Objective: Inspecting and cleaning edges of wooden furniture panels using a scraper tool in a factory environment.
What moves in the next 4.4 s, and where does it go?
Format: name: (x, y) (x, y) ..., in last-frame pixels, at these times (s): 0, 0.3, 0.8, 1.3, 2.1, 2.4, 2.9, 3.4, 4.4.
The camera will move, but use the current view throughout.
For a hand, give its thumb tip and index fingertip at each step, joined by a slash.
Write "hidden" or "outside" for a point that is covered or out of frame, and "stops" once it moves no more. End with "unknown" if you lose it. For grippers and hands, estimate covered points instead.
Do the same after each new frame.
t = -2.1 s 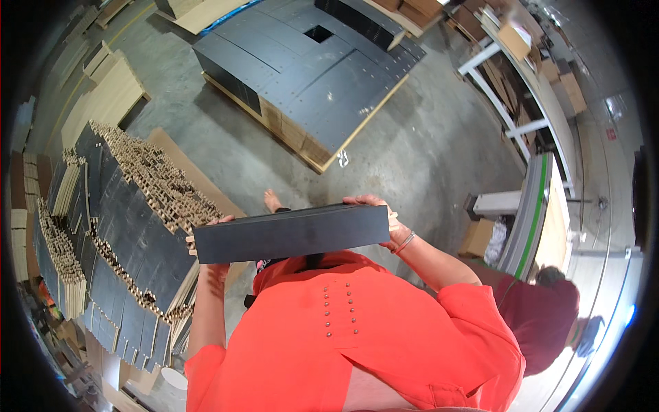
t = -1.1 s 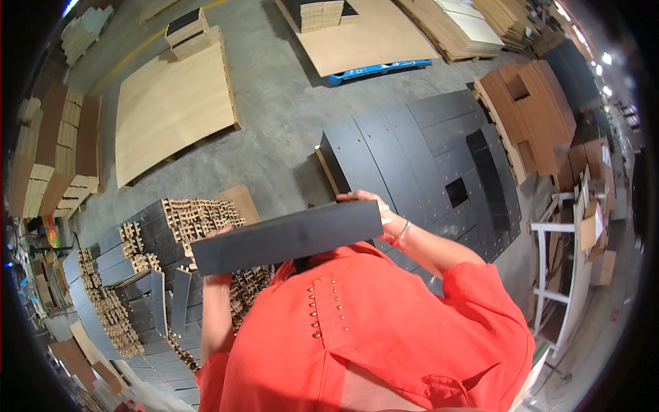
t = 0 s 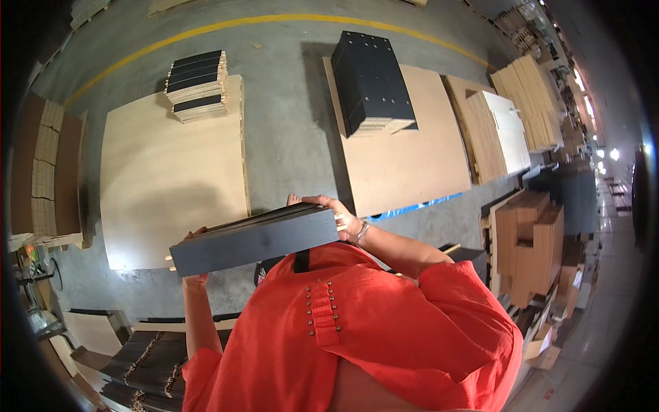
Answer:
bundle of black doweled panels: (255, 240) (235, 186) (212, 144) (214, 137) (211, 137) (203, 124) (202, 124) (203, 124) (196, 103)
left hand: (189, 234)/(200, 227) (171, 190)/(185, 183) (167, 151)/(175, 148) (183, 138)/(185, 134) (175, 139)/(182, 142) (167, 127)/(172, 133) (179, 125)/(176, 132) (179, 123)/(179, 128) (169, 105)/(169, 109)
right hand: (312, 197)/(298, 201) (281, 142)/(272, 147) (240, 110)/(234, 115) (236, 119)/(232, 123) (236, 117)/(231, 120) (232, 108)/(231, 115) (222, 115)/(223, 115) (223, 116)/(223, 116) (214, 94)/(216, 92)

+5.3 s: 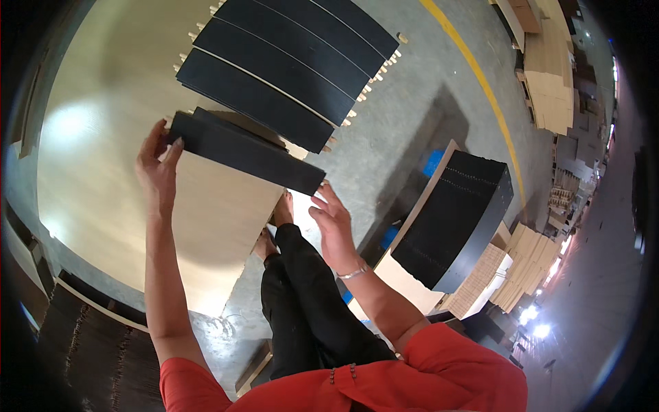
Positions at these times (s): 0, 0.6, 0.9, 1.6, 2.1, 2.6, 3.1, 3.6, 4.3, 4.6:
bundle of black doweled panels: (247, 152) (249, 97) (246, 98) (246, 98) (245, 97) (245, 97) (243, 100) (243, 103) (255, 93) (255, 93)
left hand: (180, 136)/(168, 118) (168, 78)/(152, 69) (181, 151)/(199, 152) (211, 120)/(227, 109) (161, 47)/(187, 45) (176, 35)/(205, 43) (179, 42)/(205, 50) (158, 66)/(180, 56) (147, 106)/(157, 102) (172, 111)/(190, 109)
right hand: (310, 205)/(316, 180) (320, 170)/(333, 147) (306, 163)/(293, 169) (306, 145)/(294, 145) (347, 125)/(330, 118) (345, 127)/(333, 124) (336, 126)/(322, 118) (329, 122)/(316, 114) (327, 144)/(312, 141) (306, 143)/(299, 150)

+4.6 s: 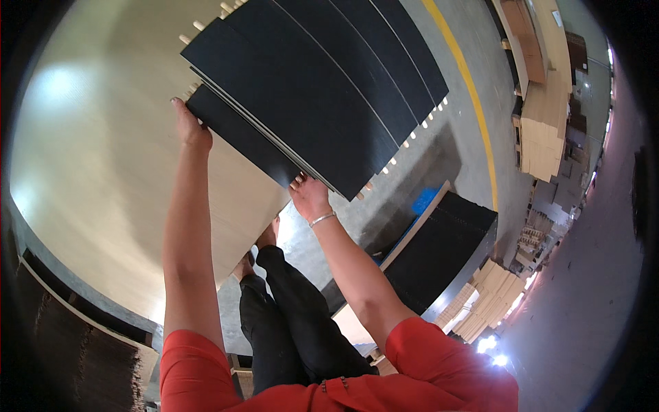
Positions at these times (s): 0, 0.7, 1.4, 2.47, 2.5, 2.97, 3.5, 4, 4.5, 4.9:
left hand: (169, 102)/(188, 102) (173, 80)/(177, 81) (191, 98)/(201, 95) (194, 370)/(194, 362) (193, 373)/(193, 364) (227, 403)/(229, 397) outside/(288, 410) outside outside/(282, 411) outside
right hand: (312, 168)/(304, 174) (295, 175)/(285, 174) (287, 175)/(272, 167) (357, 336)/(357, 336) (363, 331)/(361, 332) (386, 289)/(384, 291) (277, 335)/(284, 325) outside/(212, 409) outside outside

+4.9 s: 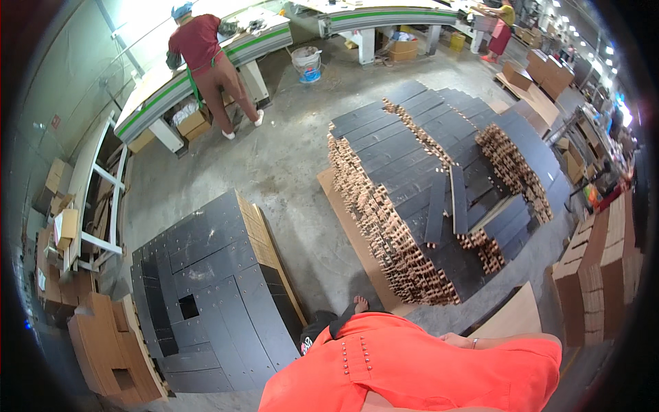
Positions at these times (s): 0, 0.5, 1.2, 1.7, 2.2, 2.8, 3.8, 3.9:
left hand: (263, 336)/(263, 336) (253, 286)/(254, 288) (218, 209)/(219, 212) (235, 141)/(235, 144) unknown
right hand: (435, 352)/(426, 350) (402, 295)/(402, 298) (313, 177)/(311, 179) (300, 144)/(297, 144) (279, 112)/(278, 111) (352, 93)/(351, 92) (394, 63)/(393, 63) (398, 66)/(396, 66)

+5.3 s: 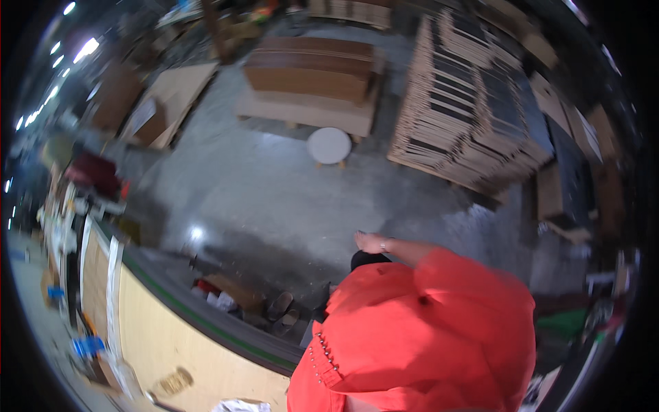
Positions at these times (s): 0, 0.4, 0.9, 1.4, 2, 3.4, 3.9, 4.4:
small white round stool: (329, 145) (329, 145) (329, 145) (329, 145) (329, 145) (321, 145) (360, 150) (368, 192)
small metal scraper blade: hidden hidden hidden hidden hidden (317, 164) (344, 151) (361, 151)
left hand: (289, 365)/(285, 367) (281, 314)/(277, 314) (327, 230)/(326, 225) (346, 192)/(346, 193) (351, 197)/(351, 196) (315, 163)/(315, 164) (342, 153)/(343, 154) (359, 152)/(360, 153)
right hand: (364, 251)/(366, 250) (374, 240)/(373, 240) (396, 231)/(393, 231) (397, 215)/(395, 215) (411, 207)/(405, 210) (327, 163)/(328, 164) (361, 175)/(363, 178) (374, 215)/(373, 215)

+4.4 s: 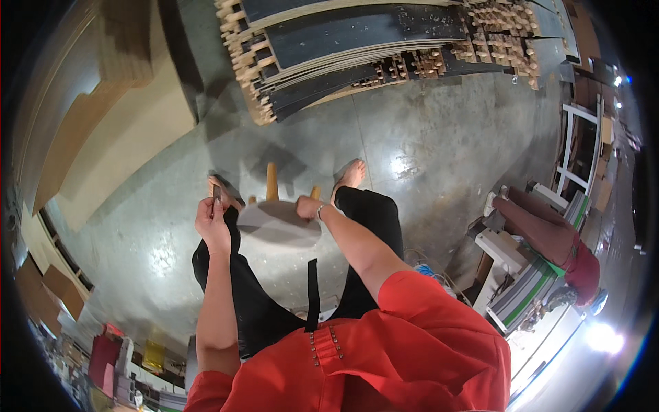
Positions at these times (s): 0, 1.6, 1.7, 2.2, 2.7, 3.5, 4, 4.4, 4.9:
small metal scraper blade: (216, 192) (187, 104) (189, 104) (183, 114) outside (285, 114) (291, 153) (261, 96) (262, 93)
single black doweled panel: hidden outside outside outside (292, 94) (302, 128) (291, 159) (293, 147) (294, 143)
left hand: (217, 201)/(219, 201) (189, 115)/(190, 116) (192, 115)/(194, 116) (189, 127)/(185, 112) outside (278, 96)/(268, 94) (283, 161)/(284, 157) (259, 106)/(258, 103) (298, 172)/(298, 172)
right hand: (306, 220)/(303, 217) outside outside (382, 11)/outside (310, 135)/(295, 103) (338, 150)/(305, 170) (315, 168)/(295, 182) (315, 156)/(295, 168) (316, 154)/(297, 162)

